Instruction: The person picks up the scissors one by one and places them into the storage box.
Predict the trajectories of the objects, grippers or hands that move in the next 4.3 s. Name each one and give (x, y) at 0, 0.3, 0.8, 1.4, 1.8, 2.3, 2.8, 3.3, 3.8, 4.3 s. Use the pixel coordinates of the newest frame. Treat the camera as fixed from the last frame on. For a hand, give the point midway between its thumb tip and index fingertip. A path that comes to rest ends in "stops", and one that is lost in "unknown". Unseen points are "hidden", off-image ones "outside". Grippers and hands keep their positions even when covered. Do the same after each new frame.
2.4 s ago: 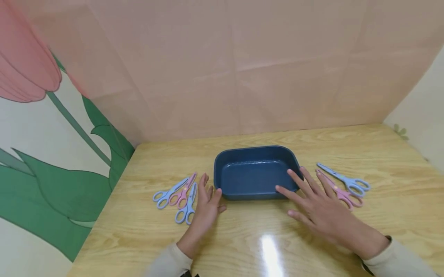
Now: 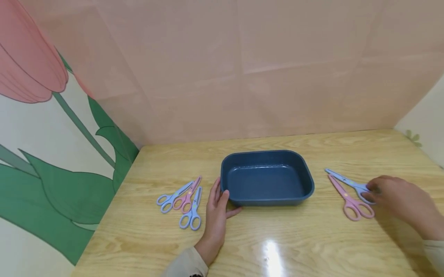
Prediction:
light blue scissors: (352, 184) (353, 184) (355, 179) (353, 176) (355, 174) (353, 174) (356, 175) (353, 176) (348, 175) (353, 175)
right hand: (374, 194) (374, 193) (375, 186) (375, 180) stops

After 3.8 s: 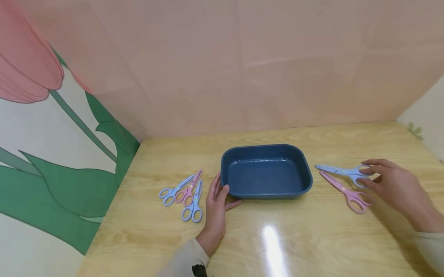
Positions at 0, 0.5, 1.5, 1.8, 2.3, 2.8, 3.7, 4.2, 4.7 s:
light blue scissors: (346, 172) (351, 173) (343, 161) (330, 162) (310, 162) (307, 164) (295, 163) (287, 173) (285, 178)
right hand: (368, 177) (371, 175) (366, 168) (354, 169) (333, 166) (329, 168) (318, 167) (309, 175) (305, 180)

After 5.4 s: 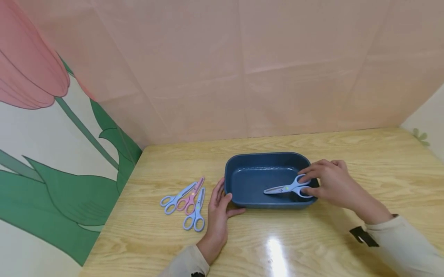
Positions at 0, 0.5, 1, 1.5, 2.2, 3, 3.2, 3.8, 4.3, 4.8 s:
light blue scissors: (290, 188) (288, 188) (286, 190) (283, 194) stops
pink scissors: (354, 202) (354, 202) (354, 202) (354, 202) (354, 202) (354, 202) (344, 195) (349, 196) (347, 192) (342, 189)
right hand: (309, 189) (307, 189) (305, 190) (309, 180) (323, 185) (356, 198) (362, 201) (367, 200) (365, 198) (361, 193)

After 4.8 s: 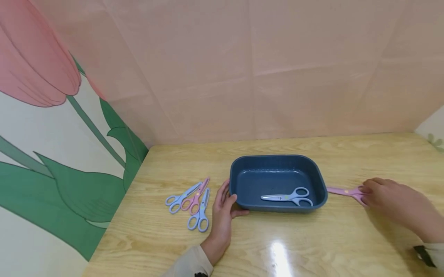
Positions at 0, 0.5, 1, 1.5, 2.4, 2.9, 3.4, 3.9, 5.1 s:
pink scissors: (351, 193) (344, 188) (344, 188) (340, 185) (342, 180) stops
right hand: (371, 199) (362, 189) (363, 192) (358, 186) (360, 179) stops

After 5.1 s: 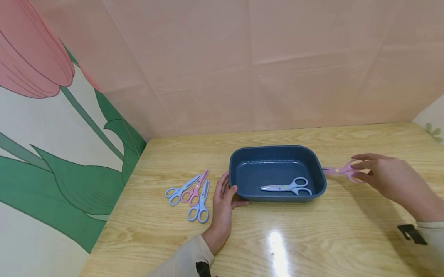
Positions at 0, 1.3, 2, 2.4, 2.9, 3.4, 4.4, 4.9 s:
pink scissors: (342, 171) (343, 155) (334, 146) (325, 145) (310, 147) (302, 148) (297, 157) (294, 161)
right hand: (360, 170) (364, 155) (356, 145) (345, 144) (330, 144) (321, 149) (314, 157) (312, 159)

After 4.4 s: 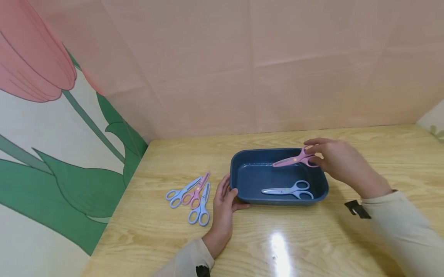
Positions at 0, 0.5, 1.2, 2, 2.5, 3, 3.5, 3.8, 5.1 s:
pink scissors: (298, 159) (295, 163) (291, 165) (284, 173) stops
left hand: (242, 181) (241, 181) (241, 181) (241, 182) (242, 182) (241, 182) (242, 182) (242, 182) (201, 164)
right hand: (315, 159) (312, 161) (309, 165) (310, 162) (327, 156) (331, 162) (329, 164) stops

